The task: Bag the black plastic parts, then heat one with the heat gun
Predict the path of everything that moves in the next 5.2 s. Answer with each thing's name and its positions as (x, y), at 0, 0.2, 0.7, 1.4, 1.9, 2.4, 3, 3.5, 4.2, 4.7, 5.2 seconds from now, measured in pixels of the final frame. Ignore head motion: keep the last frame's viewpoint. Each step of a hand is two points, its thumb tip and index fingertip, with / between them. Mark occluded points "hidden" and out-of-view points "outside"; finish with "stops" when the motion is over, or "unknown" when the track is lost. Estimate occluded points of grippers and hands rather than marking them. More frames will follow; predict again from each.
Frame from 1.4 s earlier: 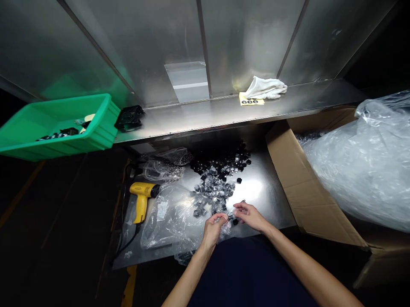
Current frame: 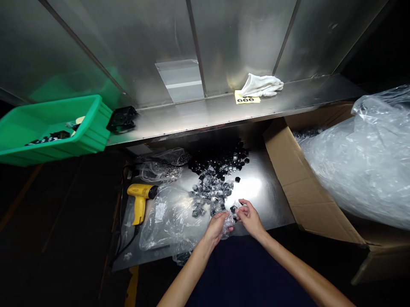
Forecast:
small black plastic part: hidden hidden (233, 185) (230, 204) (232, 214) hidden hidden hidden hidden hidden hidden
small black plastic part: hidden hidden hidden hidden hidden (233, 186) (227, 206) (237, 203) hidden hidden hidden
small black plastic part: hidden hidden hidden hidden hidden hidden hidden hidden (226, 198) (227, 206) (225, 207)
left hand: (230, 211)/(230, 215) (229, 210)/(230, 214) (223, 211)/(223, 211) (227, 207)/(228, 206) (229, 210)/(228, 213) (227, 215)/(224, 210) (225, 208)/(224, 206) stops
right hand: (237, 211)/(239, 203) (237, 210)/(237, 203) (234, 187)/(232, 181) (234, 199)/(233, 200) (231, 215)/(232, 210) (237, 189)/(233, 186) (230, 210)/(232, 210) (240, 200)/(238, 200) (229, 195)/(228, 196) (232, 206)/(229, 208) (230, 208)/(230, 206)

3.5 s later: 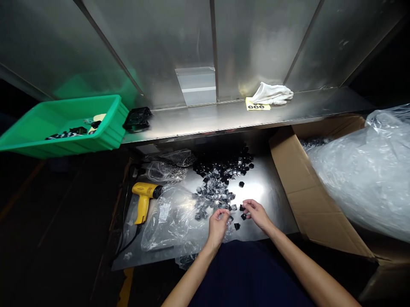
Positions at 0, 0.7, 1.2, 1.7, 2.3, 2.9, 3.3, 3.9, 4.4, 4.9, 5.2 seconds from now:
bunch of small clear plastic bags: (227, 229) (228, 228) (228, 229) (228, 228) (227, 228) (226, 220) (232, 228) (229, 228) (227, 229) (226, 228) (227, 222)
small black plastic part: hidden (231, 201) (233, 209) (231, 210) (244, 211) hidden hidden hidden hidden hidden hidden
small black plastic part: hidden hidden (234, 197) (234, 197) (234, 197) (235, 197) (233, 197) (232, 198) (235, 213) (243, 208) hidden
right hand: (245, 205)/(243, 204) (235, 199)/(233, 199) (237, 209)/(235, 212) (235, 212)/(235, 209) (239, 205)/(239, 206) (239, 201)/(235, 192) (237, 198)/(234, 195) (238, 200)/(236, 201) (242, 210)/(241, 212) (250, 205)/(248, 207) (244, 204)/(242, 206)

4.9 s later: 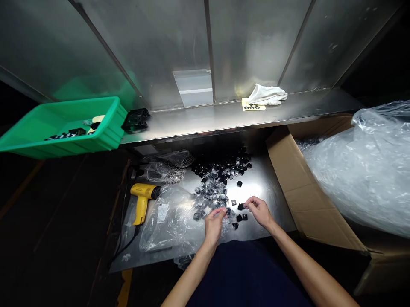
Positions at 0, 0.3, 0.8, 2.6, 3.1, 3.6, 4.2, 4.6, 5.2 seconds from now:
small black plastic part: hidden hidden hidden hidden hidden hidden (228, 201) (228, 201) (230, 209)
left hand: (227, 208)/(225, 208) (228, 203)/(227, 204) (219, 214)/(222, 212) (228, 208)/(232, 213) (227, 214)/(225, 214) unknown
right hand: (248, 203)/(246, 206) (242, 203)/(240, 204) (226, 199)/(225, 199) (235, 215)/(235, 206) (234, 199)/(232, 196) (234, 204)/(229, 206) (230, 202)/(229, 199) (232, 200)/(230, 201) (234, 211)/(233, 211)

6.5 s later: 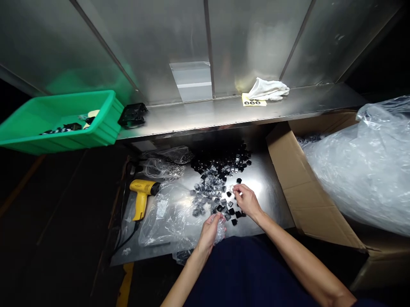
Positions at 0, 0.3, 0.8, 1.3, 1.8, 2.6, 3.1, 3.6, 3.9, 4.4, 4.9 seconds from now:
bunch of small clear plastic bags: (220, 229) (218, 229) (215, 230) (220, 228) (221, 229) (224, 225) (223, 221) (223, 222) (225, 219) (223, 221) (225, 224)
small black plastic part: (233, 189) (223, 214) (224, 207) (228, 212) (231, 211) (230, 211) (235, 208) (240, 203) (239, 212) hidden hidden
left hand: (221, 212)/(223, 215) (220, 213)/(220, 212) (220, 215)/(219, 215) (225, 213)/(224, 214) (225, 214)/(225, 216) (229, 210)/(227, 210) (225, 207)/(226, 208) (226, 207)/(226, 210) (227, 207)/(228, 210) (226, 207)/(225, 205) (229, 208)/(226, 205)
right hand: (236, 192)/(232, 193) (226, 212)/(222, 212) (229, 206)/(228, 207) (230, 209)/(231, 209) (233, 212)/(231, 205) (234, 213)/(231, 211) (236, 207)/(232, 201) (238, 206)/(236, 200) (234, 211)/(232, 208) (238, 196)/(238, 198) (237, 204)/(238, 203)

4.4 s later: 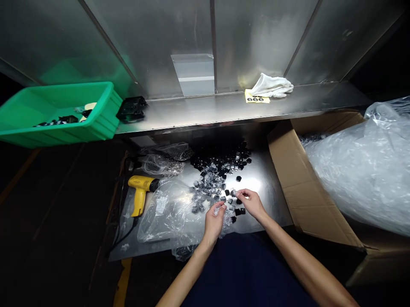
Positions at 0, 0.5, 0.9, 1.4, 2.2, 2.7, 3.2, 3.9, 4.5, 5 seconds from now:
bunch of small clear plastic bags: (222, 218) (224, 221) (217, 209) (214, 206) (225, 206) (226, 207) (223, 204) (221, 202) (230, 206) (224, 207)
left hand: (226, 205)/(225, 202) (229, 206)/(226, 203) (225, 202)/(221, 199) (219, 197)/(218, 197) (229, 198)/(232, 189) (231, 203)/(233, 204) (226, 203)/(227, 204) (224, 199)/(224, 199) (230, 203)/(233, 198) (224, 203)/(229, 199)
right hand: (238, 194)/(238, 196) (237, 202)/(238, 201) (239, 206)/(237, 206) (230, 210)/(229, 212) (242, 197)/(241, 199) (243, 196)/(242, 198) (235, 191)/(234, 190) (232, 184)/(228, 176) (236, 189)/(233, 189) (236, 186)/(236, 190)

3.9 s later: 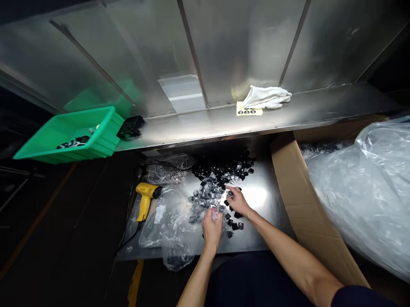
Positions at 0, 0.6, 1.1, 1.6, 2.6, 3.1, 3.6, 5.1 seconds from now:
bunch of small clear plastic bags: (215, 216) (223, 221) (217, 222) (217, 204) (223, 199) (213, 225) (177, 229) hidden
small black plastic part: hidden hidden hidden hidden hidden hidden (213, 177) (200, 241)
left hand: (218, 213)/(219, 213) (224, 218)/(227, 213) (217, 218)/(223, 214) (216, 200)/(219, 195) (221, 192)/(221, 187) (215, 215)/(215, 221) (184, 215)/(175, 215) (197, 244)/(201, 234)
right hand: (229, 196)/(226, 187) (230, 203)/(229, 202) (229, 201)/(230, 205) (233, 188)/(232, 191) (237, 187)/(234, 185) (221, 192)/(217, 194) (213, 182)/(212, 179) (203, 239)/(203, 241)

